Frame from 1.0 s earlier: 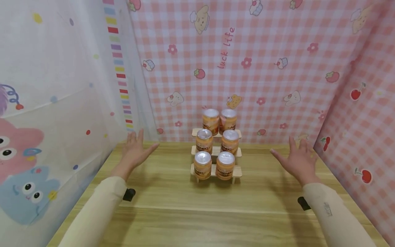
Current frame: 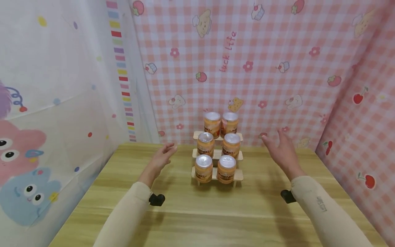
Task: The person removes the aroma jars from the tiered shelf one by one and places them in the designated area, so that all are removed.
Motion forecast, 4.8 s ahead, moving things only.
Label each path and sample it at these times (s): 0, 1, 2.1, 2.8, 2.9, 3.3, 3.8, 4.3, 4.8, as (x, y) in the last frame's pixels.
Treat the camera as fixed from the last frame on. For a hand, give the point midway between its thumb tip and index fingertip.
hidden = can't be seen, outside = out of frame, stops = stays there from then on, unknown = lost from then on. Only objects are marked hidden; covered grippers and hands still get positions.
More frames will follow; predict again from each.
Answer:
orange aroma jar with silver lid: (230, 124) (230, 124) (230, 124) (229, 123) (230, 124) (241, 120) (259, 127) (261, 145) (259, 162)
left hand: (176, 144) (191, 168) stops
right hand: (268, 131) (254, 124) (230, 118) (226, 120) (226, 120) (239, 114) (256, 119) (258, 136) (257, 155)

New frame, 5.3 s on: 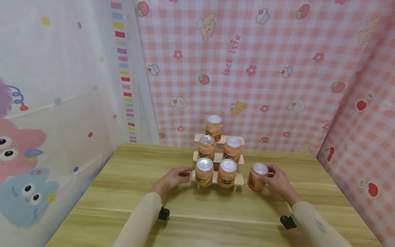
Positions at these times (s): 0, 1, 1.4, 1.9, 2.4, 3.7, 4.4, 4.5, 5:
orange aroma jar with silver lid: (214, 128) (214, 128) (214, 128) (214, 128) (214, 128) (213, 127) (227, 119) (233, 118) (265, 125)
right hand: (255, 169) (258, 173) (260, 165) (254, 142) (236, 122) (210, 123) (227, 112) (233, 112) (262, 117)

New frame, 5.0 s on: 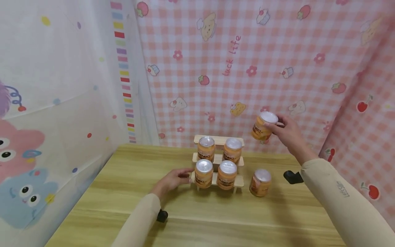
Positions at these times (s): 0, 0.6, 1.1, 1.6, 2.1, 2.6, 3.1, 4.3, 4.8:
orange aroma jar with silver lid: (265, 126) (288, 157) (290, 178) (284, 186) (281, 188) (282, 188) (286, 189) stops
right hand: (263, 118) (285, 147) (286, 169) (280, 177) (278, 178) (280, 175) (276, 153) (233, 141) (231, 143)

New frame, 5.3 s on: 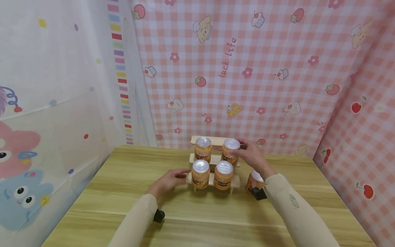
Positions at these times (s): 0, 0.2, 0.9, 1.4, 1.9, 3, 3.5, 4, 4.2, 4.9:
orange aroma jar with silver lid: (230, 151) (232, 150) (244, 148) (254, 146) (263, 146) (268, 162) (269, 171) (266, 182) (264, 188) (259, 201)
right hand: (229, 143) (231, 142) (242, 139) (252, 138) (261, 137) (266, 152) (267, 162) (263, 172) (261, 178) (257, 191)

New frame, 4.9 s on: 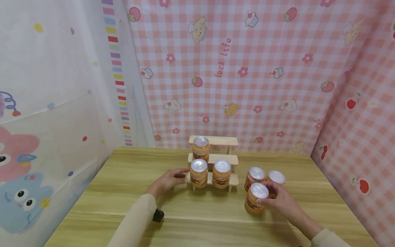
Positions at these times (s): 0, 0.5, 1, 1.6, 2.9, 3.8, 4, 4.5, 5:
orange aroma jar with silver pull-tab lid: (201, 148) (201, 148) (201, 148) (201, 148) (201, 148) (201, 148) (201, 147) (204, 138) (224, 132)
right hand: (255, 189) (254, 190) (256, 185) (250, 165) (204, 140) (199, 143) (199, 141) (202, 131) (222, 124)

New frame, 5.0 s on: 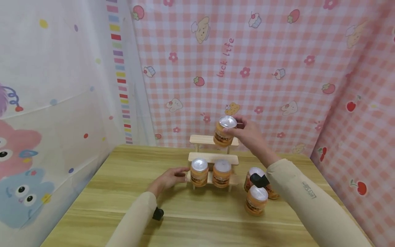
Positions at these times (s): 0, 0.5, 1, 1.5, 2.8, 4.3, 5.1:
orange aroma jar with silver pull-tab lid: (225, 132) (261, 142) (283, 169) (289, 193) (278, 204) (280, 201) (280, 201)
right hand: (223, 124) (259, 134) (281, 159) (286, 184) (279, 186) (223, 162) (219, 164)

